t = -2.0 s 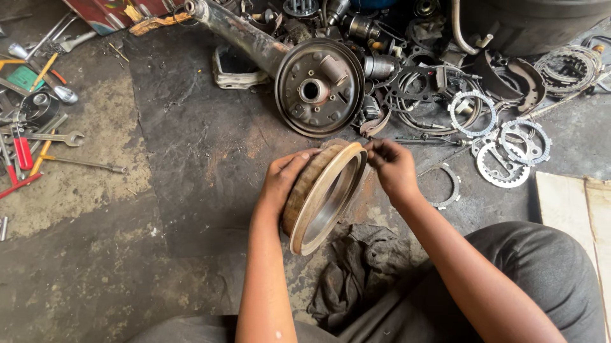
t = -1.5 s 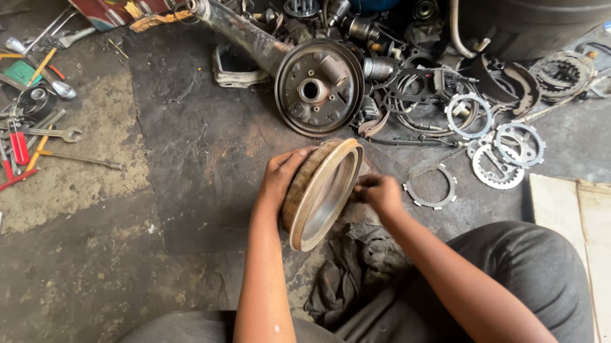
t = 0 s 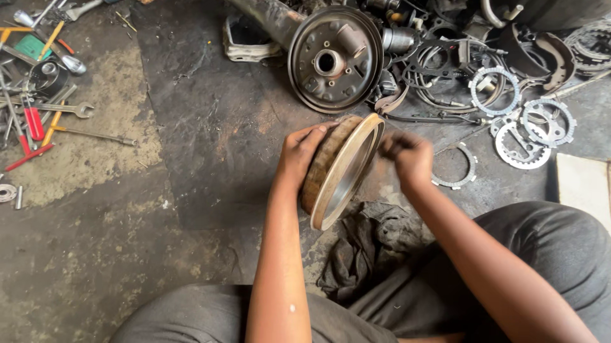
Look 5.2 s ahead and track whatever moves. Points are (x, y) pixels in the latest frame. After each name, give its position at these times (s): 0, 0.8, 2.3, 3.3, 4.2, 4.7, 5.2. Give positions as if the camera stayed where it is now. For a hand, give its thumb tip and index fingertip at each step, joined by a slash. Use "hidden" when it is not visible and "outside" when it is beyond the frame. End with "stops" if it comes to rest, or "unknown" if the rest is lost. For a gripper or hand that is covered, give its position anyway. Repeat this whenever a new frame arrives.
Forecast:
small piece of sandpaper: (387, 146) (377, 162) (380, 160) (391, 153) (390, 120) (403, 118) (402, 131)
left hand: (323, 129)/(336, 127) (325, 123)/(338, 122) (326, 126)/(339, 123) (330, 128)/(343, 125) (333, 125)/(346, 124) (341, 123)/(354, 122) (344, 129)/(355, 130)
right hand: (384, 145)/(382, 142) (375, 157)/(374, 153) (379, 152)/(380, 149) (393, 145)/(392, 144) (402, 122)/(394, 124) (414, 121)/(401, 115) (412, 124)/(402, 125)

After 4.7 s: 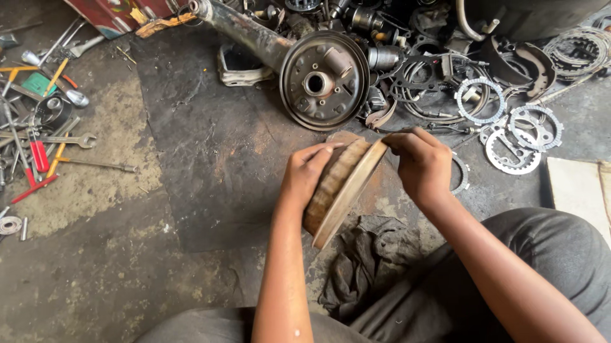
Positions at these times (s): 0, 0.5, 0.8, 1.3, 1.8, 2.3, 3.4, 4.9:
small piece of sandpaper: (388, 140) (386, 154) (357, 172) (375, 167) (372, 141) (367, 152) (374, 147) (362, 168)
right hand: (399, 142)/(385, 138) (395, 147)/(385, 148) (379, 177)/(366, 177) (391, 164)/(378, 174) (379, 146)/(378, 137) (379, 151)/(373, 149) (386, 149)/(378, 149) (378, 159)/(367, 152)

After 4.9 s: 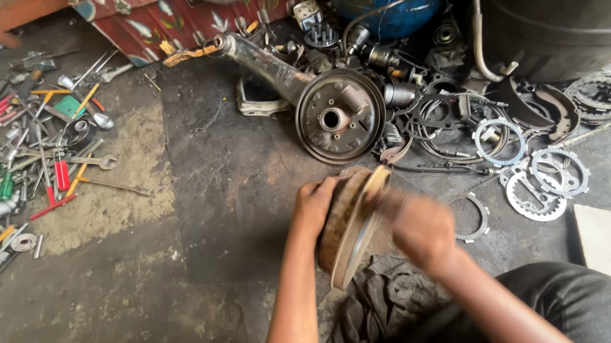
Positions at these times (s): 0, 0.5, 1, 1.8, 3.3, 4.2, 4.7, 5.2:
rusty finned brake drum: (353, 225) (352, 225) (346, 223) (349, 224) (355, 223) (353, 208) stops
small piece of sandpaper: (372, 197) (381, 169) (370, 195) (386, 177) (385, 164) (381, 154) (380, 154) (377, 157)
left hand: (334, 177)/(344, 177) (332, 178)/(338, 187) (332, 177)/(342, 180) (335, 177)/(344, 178) (336, 179)/(345, 179) (336, 161)/(345, 163) (328, 161)/(338, 173) (334, 162)/(342, 170)
right hand: (389, 189)/(377, 181) (393, 177)/(381, 174) (382, 196)/(380, 196) (399, 175)/(388, 176) (401, 172)/(387, 169) (399, 162)/(387, 153) (394, 159)/(380, 149) (394, 159)/(383, 160)

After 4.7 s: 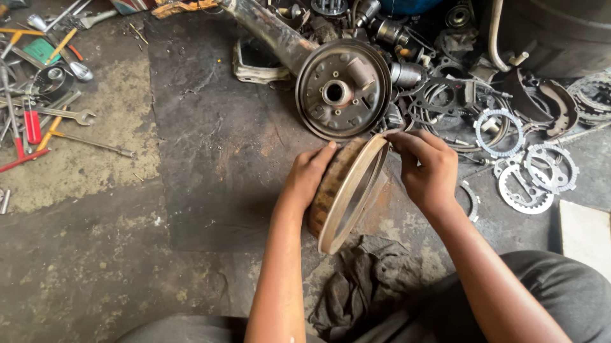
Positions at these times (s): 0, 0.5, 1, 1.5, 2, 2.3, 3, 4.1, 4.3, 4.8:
rusty finned brake drum: (348, 192) (351, 194) (353, 196) (361, 194) stops
small piece of sandpaper: (388, 136) (385, 139) (376, 174) (396, 147) (395, 176) (399, 159) (398, 150) (398, 151) (396, 157) (404, 161)
left hand: (332, 141)/(340, 155) (338, 143)/(344, 152) (343, 144)/(349, 151) (343, 147)/(351, 155) (346, 149)/(352, 156) (350, 150)/(360, 150) (347, 149)/(354, 155) (343, 147)/(353, 150) (343, 146)/(354, 156) (345, 148)/(358, 151)
right hand: (402, 142)/(388, 131) (402, 142)/(391, 143) (401, 171)/(393, 173) (403, 154)/(398, 153) (392, 172)/(391, 172) (400, 156)/(400, 159) (409, 154)/(401, 153) (406, 150)/(402, 153) (408, 156)/(401, 160) (416, 159)/(403, 158)

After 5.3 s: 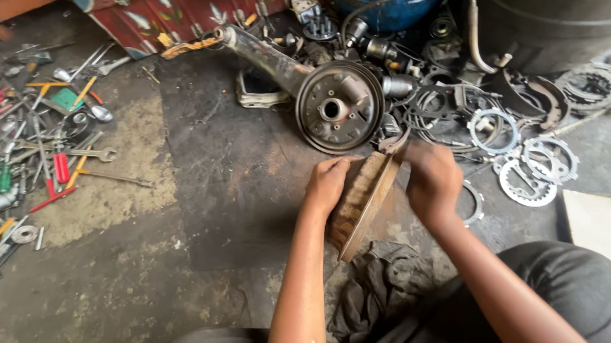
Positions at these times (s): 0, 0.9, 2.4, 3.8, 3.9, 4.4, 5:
rusty finned brake drum: (365, 203) (364, 204) (359, 210) (352, 207) (349, 207) (351, 200) (355, 200)
small piece of sandpaper: (401, 152) (393, 175) (396, 151) (387, 149) (385, 151) (376, 159) (375, 163)
left hand: (346, 159)/(360, 160) (343, 158)/(358, 158) (339, 159)/(350, 166) (330, 164)/(339, 168) (327, 166)/(336, 168) (322, 159)/(324, 174) (327, 159)/(329, 176)
right hand: (411, 165)/(402, 162) (404, 178)/(395, 177) (407, 158)/(400, 150) (394, 154)/(388, 146) (395, 153)/(388, 146) (381, 166)/(368, 157) (379, 164)/(371, 165)

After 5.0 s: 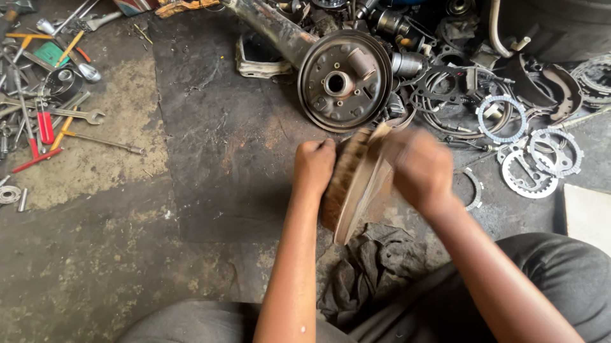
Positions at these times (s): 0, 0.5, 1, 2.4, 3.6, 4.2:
rusty finned brake drum: (356, 183) (355, 181) (359, 185) (362, 177) (372, 188) (370, 188)
small piece of sandpaper: (382, 144) (351, 199) (392, 147) (405, 122) (394, 166) (365, 194)
left hand: (331, 139)/(331, 157) (330, 140)/(331, 160) (336, 136)/(335, 149) (342, 130)/(347, 135) (354, 137)/(350, 147) (349, 138)/(344, 150)
right hand: (385, 144)/(377, 145) (363, 214)/(359, 214) (396, 153)/(390, 147) (411, 126)/(405, 120) (396, 170)/(386, 169) (386, 196)/(373, 196)

